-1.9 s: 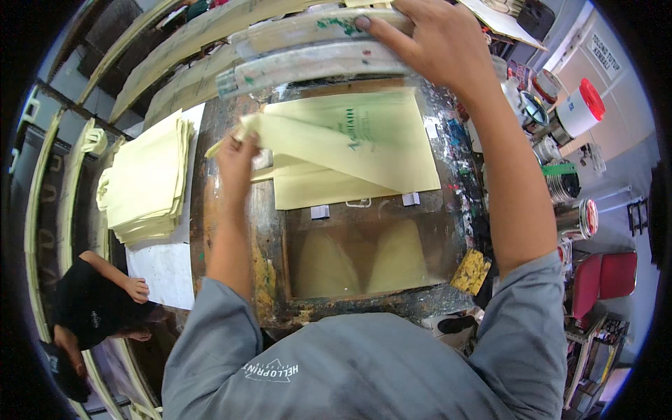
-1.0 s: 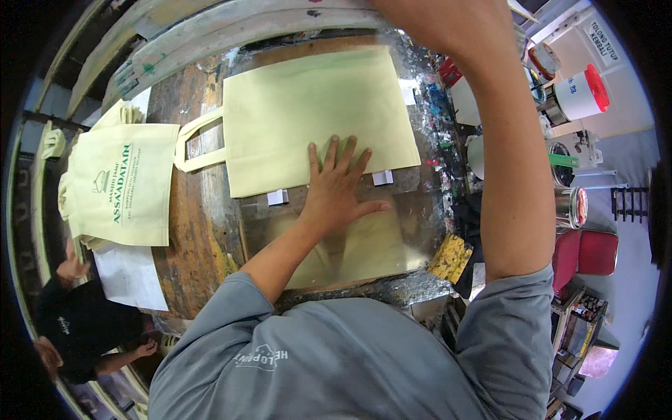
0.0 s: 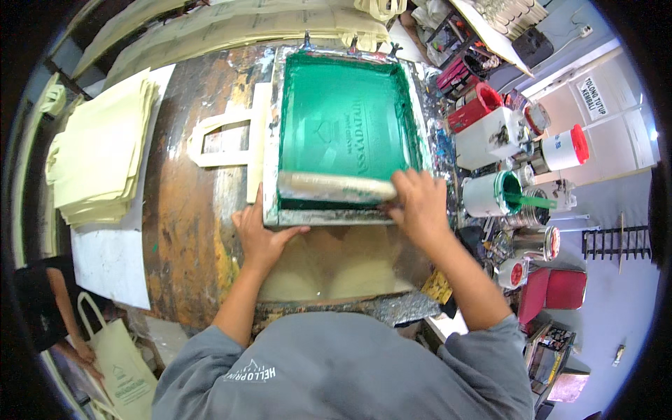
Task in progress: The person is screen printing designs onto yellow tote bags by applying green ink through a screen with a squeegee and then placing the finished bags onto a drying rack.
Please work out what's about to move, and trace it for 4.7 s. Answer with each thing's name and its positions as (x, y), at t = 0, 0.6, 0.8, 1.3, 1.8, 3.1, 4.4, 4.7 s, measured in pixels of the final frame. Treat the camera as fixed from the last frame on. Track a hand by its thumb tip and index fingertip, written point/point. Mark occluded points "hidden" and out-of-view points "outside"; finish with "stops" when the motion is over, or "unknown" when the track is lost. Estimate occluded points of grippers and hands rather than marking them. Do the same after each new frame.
screen printing frame with green ink: (346, 136) (348, 142) (353, 135) (353, 135) (353, 135) (365, 64) (352, 42) (357, 48)
wooden squeegee: (341, 187) (335, 67) (345, 50) (350, 64) (349, 136) (373, 24) outside (346, 18)
yellow tote bag: (256, 142) (256, 142) (256, 142) (256, 142) (256, 142) (342, 147) (155, 203) (184, 223)
yellow tote bag: hidden hidden hidden hidden hidden hidden (381, 143) (361, 144)
left hand: (304, 233)/(259, 184) (298, 234)/(253, 185) (310, 172)/(267, 112) (350, 67)/(318, 60) (348, 144)/(310, 132) (255, 185)/(222, 173) (102, 175)/(84, 159) (375, 231)/(370, 183)
right hand: (389, 207)/(396, 185) (375, 86)/(375, 64) (381, 72)/(382, 51) (372, 85)/(375, 64) (378, 154)/(378, 131) (421, 87)/(432, 15) (411, 44)/(435, 7) (412, 34)/(436, 17)

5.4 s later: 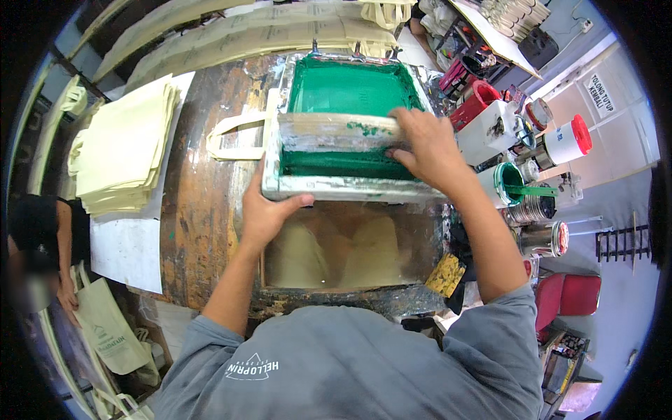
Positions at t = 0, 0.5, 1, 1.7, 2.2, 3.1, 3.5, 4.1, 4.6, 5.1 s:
screen printing frame with green ink: (352, 121) (347, 133) (354, 138) (354, 134) (354, 134) (347, 94) (361, 57) (367, 57) (361, 50) (344, 73)
wooden squeegee: (341, 131) (348, 183) (343, 90) (353, 66) (346, 139) (354, 83) (359, 34) (352, 30) (344, 23) (335, 45)
yellow tote bag: (270, 131) (270, 131) (270, 131) (270, 131) (270, 131) (270, 131) (345, 144) (192, 131) (104, 283) (104, 283)
yellow tote bag: hidden hidden hidden hidden hidden hidden hidden (370, 144) (352, 140) (351, 146)
left hand: (310, 197)/(279, 158) (316, 225)/(276, 174) (315, 228)/(274, 177) (350, 70)/(321, 59) (341, 146)/(308, 136) (284, 149)/(249, 115) (263, 171)/(251, 176) (100, 146)/(99, 150) (388, 230)/(384, 177) (323, 152)/(286, 123)
right hand: (395, 152)/(399, 121) (393, 201)/(396, 176) (379, 109)/(384, 90) (375, 84)/(382, 65) (381, 157)/(382, 134) (399, 104)/(426, 79) (400, 41)/(436, 48) (385, 26)/(422, 49) (394, 8)/(437, 39) (390, 59)/(433, 69)

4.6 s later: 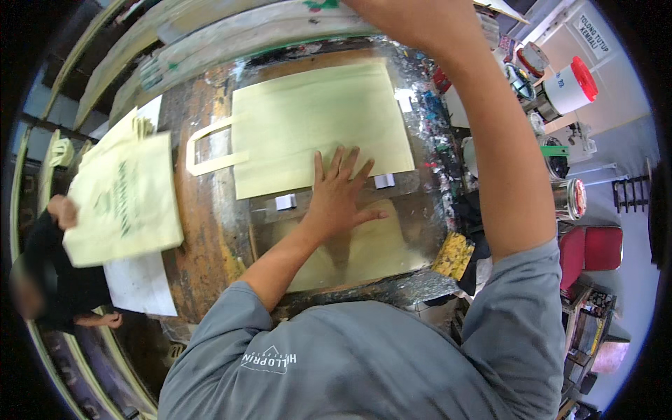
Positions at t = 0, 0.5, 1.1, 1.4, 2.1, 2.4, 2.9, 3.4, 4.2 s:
screen printing frame with green ink: (268, 37) (268, 65) (287, 113) (260, 75) (322, 115) (324, 122) (329, 126) (322, 121) (322, 121)
wooden squeegee: (247, 13) (254, 37) (302, 121) (270, 45) (310, 122) (323, 175) (304, 56) (311, 41) (334, 165)
yellow tote bag: (320, 128) (317, 136) (317, 136) (313, 137) (221, 148) stops
left hand: (382, 215)/(368, 158) (285, 151)/(246, 128) (270, 177)/(228, 150) (348, 227)/(317, 168) (293, 205)/(249, 170) (304, 222)/(253, 185) (295, 226)/(246, 189) (311, 45)/(283, 43) (335, 181)/(299, 172)
right hand: outside (317, 32)/(381, 28) (356, 129)/(375, 94) (302, 20)/(379, 28) (366, 134)/(372, 100) (375, 182)/(374, 160) (345, 62)/(341, 41) (340, 51)/(335, 33) (372, 173)/(362, 147)

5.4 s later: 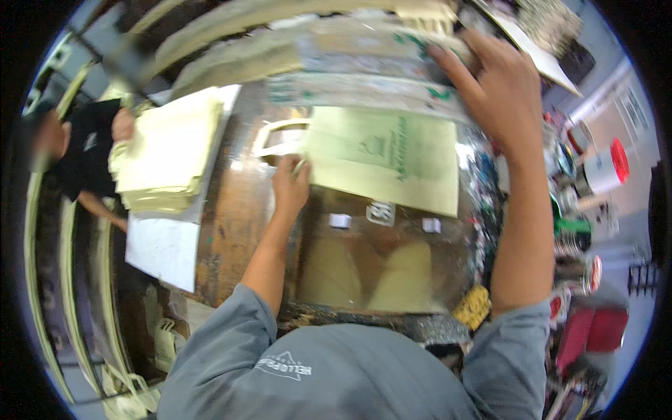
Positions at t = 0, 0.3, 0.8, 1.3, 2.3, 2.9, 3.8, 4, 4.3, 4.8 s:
screen printing frame with green ink: (378, 82) (377, 86) (395, 89) (396, 82) (391, 87) (383, 79) (419, 98) (401, 92) (390, 150) (390, 160)
wooden squeegee: (378, 47) (391, 52) (407, 53) (405, 44) (407, 52) (398, 48) (391, 62) (377, 54) (386, 142) (382, 206)
yellow tote bag: (383, 157) (258, 151) (150, 193) (86, 241) (86, 241) hidden hidden hidden hidden hidden
yellow tote bag: hidden hidden hidden (164, 146) (168, 146) (223, 137) (394, 166) (392, 167) (309, 154) (309, 154)
left hand: (306, 163)/(298, 160) (175, 111)/(175, 103) (113, 174)/(98, 170) (193, 187)/(182, 166) (179, 183)/(179, 170) (249, 165)/(261, 147) (439, 262)/(435, 208) (435, 242)/(423, 187) (350, 204)/(320, 161) (350, 249)/(313, 198)
right hand: (436, 54)/(467, 52) (452, 55)/(473, 45) (474, 66)/(489, 48) (472, 56)/(492, 35) (468, 67)/(484, 52) (448, 57)/(475, 55) (425, 36)/(464, 62) (419, 47)/(459, 60) (438, 168)/(446, 131) (425, 224)/(428, 204)

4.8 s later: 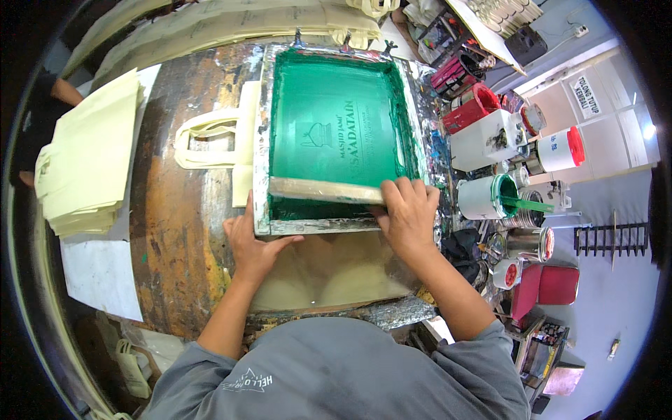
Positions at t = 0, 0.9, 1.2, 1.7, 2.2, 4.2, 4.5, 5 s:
screen printing frame with green ink: (338, 140) (348, 137) (348, 137) (348, 137) (346, 142) (371, 43) (357, 56) (355, 53)
wooden squeegee: (331, 191) (336, 48) (344, 73) (341, 191) (333, 199) outside (351, 12) (363, 16)
yellow tote bag: (246, 145) (246, 145) (246, 145) (246, 145) (246, 145) (137, 183) (23, 190) (23, 190)
yellow tote bag: hidden hidden hidden hidden hidden (370, 156) (366, 153) (259, 142)
left hand: (299, 242)/(251, 190) (340, 56)/(314, 30) (341, 78)/(309, 69) (337, 196)/(302, 187) (278, 236)/(253, 205) (78, 156)/(65, 147) (364, 238)/(349, 187) (347, 202)/(319, 154)
right hand: (379, 208)/(384, 187) (362, 69)/(364, 47) (370, 94)/(372, 70) (372, 202)/(374, 178) (362, 222)/(383, 190) outside/(453, 33) outside/(448, 35) (419, 24)/(460, 51)

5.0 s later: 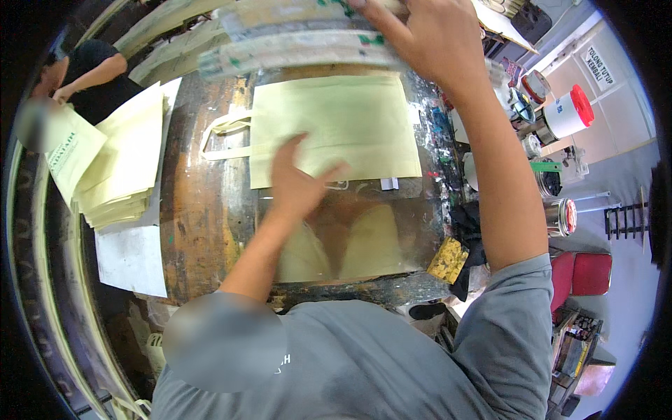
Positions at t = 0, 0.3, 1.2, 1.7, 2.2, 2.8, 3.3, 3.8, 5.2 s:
screen printing frame with green ink: (310, 42) (337, 112) (346, 131) (339, 120) (339, 120) (339, 120) (338, 121) (313, 54) (323, 37)
wooden squeegee: (310, 13) (331, 117) (326, 58) (333, 47) (345, 90) (338, 153) (325, 175) (302, 21) outside
yellow tote bag: (336, 128) (336, 128) (336, 128) (336, 128) (336, 128) (336, 128) (336, 128) (332, 128) (102, 85)
left hand: (347, 177)/(319, 137) (302, 196)/(262, 156) (298, 218)/(256, 177) (337, 59)/(312, 31) (343, 96)/(315, 86) (337, 172)/(312, 139) (298, 219)/(265, 177) (276, 153)/(241, 141) (129, 188)/(121, 169)
right hand: (351, 5)/(406, 18) (380, 137)/(389, 105) (360, 71)/(364, 51) (359, 62)/(358, 43) (371, 104)/(372, 85) (367, 168)/(367, 145) (364, 190)/(361, 170) (343, 9)/(394, 27) outside

